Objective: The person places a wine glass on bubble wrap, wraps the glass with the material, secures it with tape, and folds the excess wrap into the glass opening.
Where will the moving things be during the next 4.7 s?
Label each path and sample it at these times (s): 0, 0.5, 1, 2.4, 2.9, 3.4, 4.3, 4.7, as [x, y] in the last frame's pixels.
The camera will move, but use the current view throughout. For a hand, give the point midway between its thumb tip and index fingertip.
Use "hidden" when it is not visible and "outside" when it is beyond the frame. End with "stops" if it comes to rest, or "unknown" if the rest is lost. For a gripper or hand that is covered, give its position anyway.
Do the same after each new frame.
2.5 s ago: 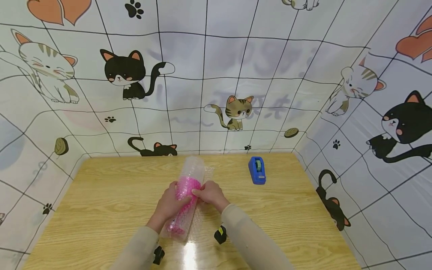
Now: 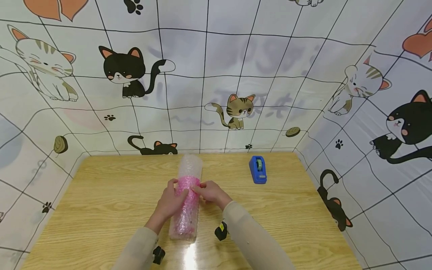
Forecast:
pink plastic wine glass: [187, 202] [187, 203] [188, 203] [184, 202] [183, 202] [182, 203] [178, 203] [176, 203]
clear bubble wrap sheet: [188, 199] [188, 199] [188, 199] [184, 198] [183, 199] [182, 199] [178, 199] [176, 199]
left hand: [185, 186] [186, 186] [187, 186] [180, 188] [177, 188] [178, 185] [177, 186] [174, 187]
right hand: [198, 188] [198, 190] [199, 189] [192, 189] [189, 189] [186, 190] [191, 188] [190, 189]

